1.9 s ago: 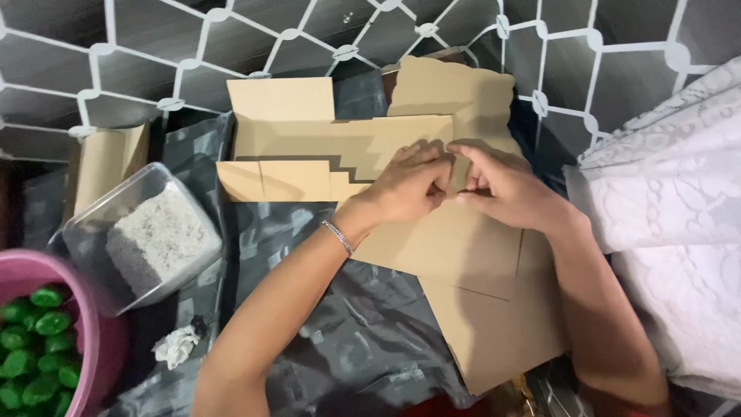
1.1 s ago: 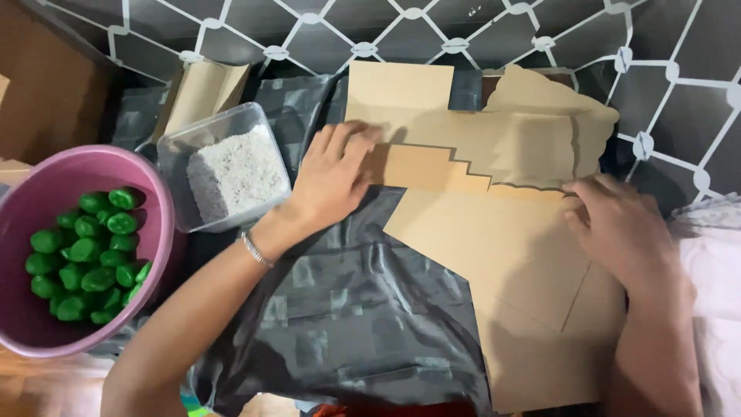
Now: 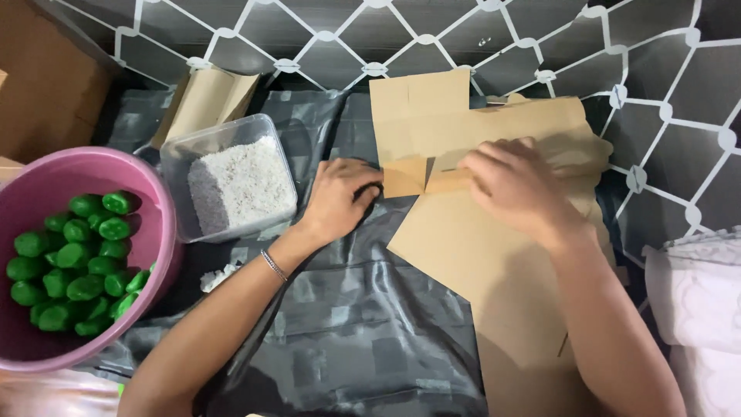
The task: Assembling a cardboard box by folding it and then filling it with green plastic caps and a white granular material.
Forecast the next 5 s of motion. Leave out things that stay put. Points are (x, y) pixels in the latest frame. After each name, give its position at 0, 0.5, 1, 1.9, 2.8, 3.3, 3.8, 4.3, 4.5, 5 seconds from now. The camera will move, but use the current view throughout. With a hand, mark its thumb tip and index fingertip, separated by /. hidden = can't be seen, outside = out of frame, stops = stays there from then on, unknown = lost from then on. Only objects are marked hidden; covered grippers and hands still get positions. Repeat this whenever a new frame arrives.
brown cardboard folding box: (469, 139) (484, 136) (519, 150) (503, 155) (496, 155) (498, 153) (497, 153) (486, 132) (483, 127) (499, 128)
left hand: (375, 187)/(386, 179) (408, 158)/(410, 161) (449, 162)/(459, 171) (433, 181)/(447, 191) (431, 176)/(432, 189) (428, 172)/(434, 184) (435, 185)/(442, 193) (440, 194)/(437, 185) (439, 189)/(435, 177) (435, 197)/(432, 182)
right hand: (474, 181)/(471, 171) (442, 183)/(442, 185) (462, 189)/(451, 190) (474, 194)/(459, 205) (446, 196)/(448, 208) (448, 198)/(452, 209) (448, 190)/(455, 207) (474, 162)/(472, 148) (473, 172)/(452, 173) (448, 183)/(446, 187)

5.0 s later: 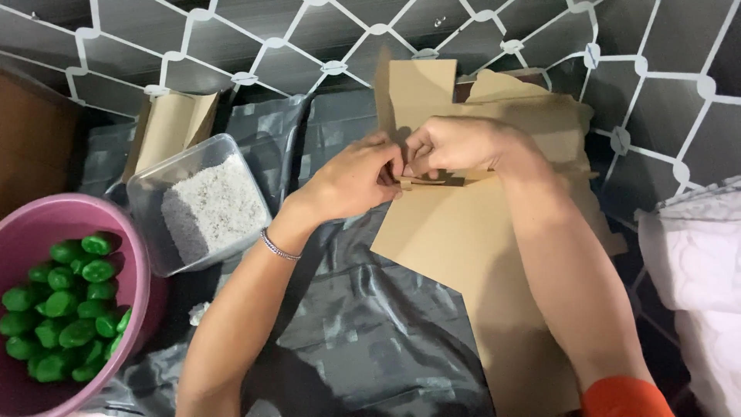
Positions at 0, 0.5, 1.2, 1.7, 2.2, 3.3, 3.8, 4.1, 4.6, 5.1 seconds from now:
brown cardboard folding box: (452, 114) (465, 121) (460, 122) (455, 141) (453, 137) (418, 110) stops
left hand: (397, 194)/(392, 178) (396, 188)/(393, 185) (398, 183)/(393, 185) (381, 178)/(374, 182) (407, 178)/(406, 174) (418, 179)/(425, 170) (424, 179)/(428, 175) (417, 162)/(422, 174) (422, 163)/(425, 174) (425, 161)/(414, 180)
right hand: (411, 177)/(410, 180) (412, 179)/(416, 183) (417, 190)/(415, 191) (482, 190)/(472, 175) (502, 191)/(499, 186) (481, 157)/(470, 166) (443, 169)/(453, 167) (453, 165)/(457, 185) (446, 167)/(452, 174) (454, 166)/(455, 180)

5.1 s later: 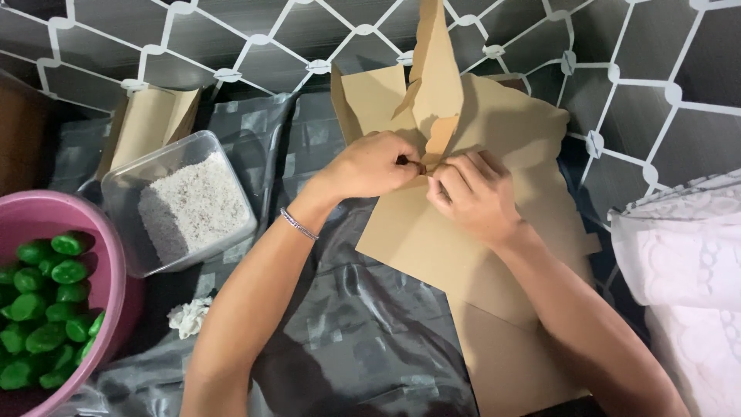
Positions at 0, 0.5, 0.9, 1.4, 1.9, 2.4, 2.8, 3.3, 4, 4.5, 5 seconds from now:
brown cardboard folding box: (408, 114) (409, 110) (413, 109) (405, 104) (396, 103) (393, 108) (395, 109) (394, 112) (390, 114) (394, 115) (390, 120)
left hand: (414, 159)/(403, 178) (418, 161)/(421, 165) (419, 153)/(424, 155) (414, 151)/(417, 153) (412, 143)/(416, 149) (413, 149)/(417, 157) (417, 151)/(420, 161) (411, 157)/(420, 162) (404, 169)/(422, 159) (410, 173)/(423, 168) (411, 178)/(416, 174)
right hand: (443, 164)/(445, 178) (441, 164)/(442, 183) (441, 165)/(438, 170) (441, 169)/(442, 164) (441, 165)/(443, 154) (437, 173)/(443, 163) (436, 176)/(441, 165) (430, 184)/(437, 170) (423, 194)/(435, 171) stops

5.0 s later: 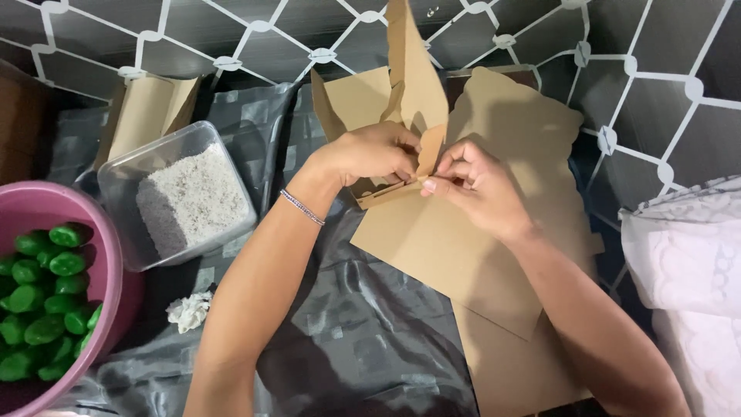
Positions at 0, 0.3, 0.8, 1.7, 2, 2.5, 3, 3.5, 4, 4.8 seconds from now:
brown cardboard folding box: (394, 114) (401, 116) (402, 112) (434, 103) (424, 110) (390, 116) (356, 127) (362, 128) stops
left hand: (415, 174)/(420, 170) (418, 173)/(417, 176) (412, 172)/(425, 166) (357, 155)/(388, 112) (374, 139)/(377, 144) (434, 167)/(424, 162) (423, 148)/(415, 139) (394, 197)/(398, 187) (391, 197)/(407, 186) (388, 196)/(405, 191)
right hand: (428, 189)/(442, 167) (436, 182)/(439, 169) (430, 183)/(440, 167) (443, 175)/(501, 106) (434, 184)/(494, 104) (453, 156)/(481, 107) (435, 176)/(444, 147) (447, 196)/(436, 181) (453, 173)/(446, 155) (447, 174)/(447, 156)

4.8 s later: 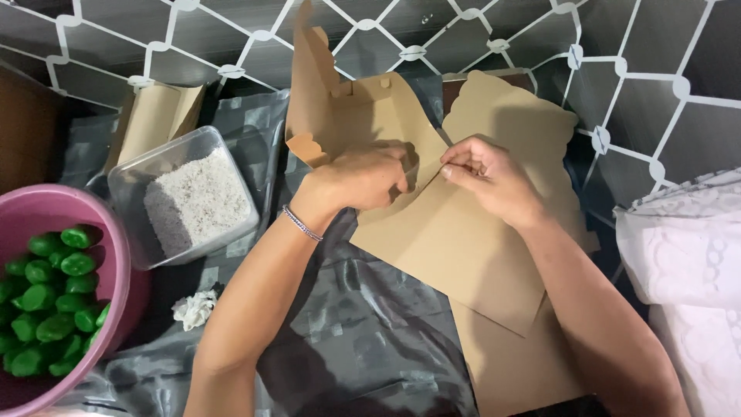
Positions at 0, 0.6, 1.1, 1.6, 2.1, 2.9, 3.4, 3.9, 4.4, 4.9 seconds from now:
brown cardboard folding box: (365, 130) (349, 118) (359, 117) (357, 114) (354, 114) (365, 108) stops
left hand: (388, 197)/(405, 193) (424, 194)/(398, 160) (396, 160)/(402, 166) (393, 156)/(397, 163) (397, 160)/(401, 165) (393, 147)/(399, 161) (412, 150)/(417, 161) (411, 144)/(415, 158) (415, 149)/(415, 162) (423, 155)/(419, 165)
right hand: (446, 175)/(446, 158) (424, 180)/(424, 164) (404, 212)/(406, 196) (418, 185)/(422, 196) (426, 171)/(419, 177) (418, 186)/(423, 167) (426, 179)/(431, 165) (427, 176)/(435, 162) (429, 180)/(444, 163) (425, 187)/(443, 165)

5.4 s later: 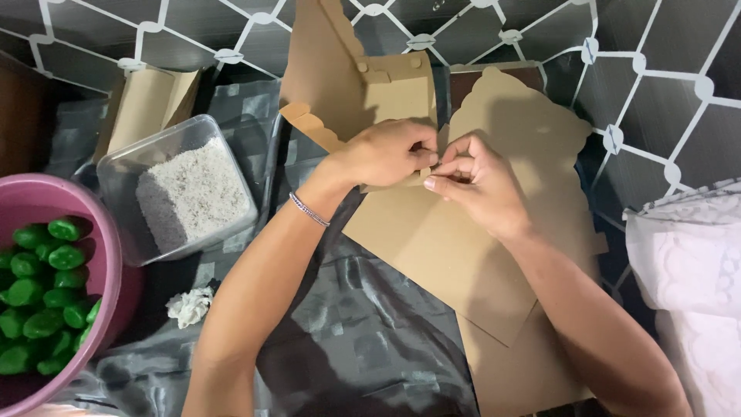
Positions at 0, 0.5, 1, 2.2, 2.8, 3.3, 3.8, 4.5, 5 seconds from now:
brown cardboard folding box: (365, 104) (370, 106) (368, 108) (360, 115) (360, 115) (367, 112) (378, 86) (382, 102) (390, 106)
left hand: (429, 152)/(421, 164) (421, 157)/(425, 161) (412, 154)/(412, 170) (414, 173)/(401, 181) (413, 171)/(405, 187) (421, 176)/(428, 142) (421, 151)/(461, 104) (354, 189)/(355, 182) (368, 183)/(358, 172)
right hand: (429, 185)/(448, 161) (433, 181)/(450, 156) (420, 195)/(428, 155) (422, 186)/(427, 177) (423, 186)/(426, 182) (426, 176)/(424, 173) (447, 176)/(445, 171) (388, 162)/(397, 166) (401, 162)/(406, 170)

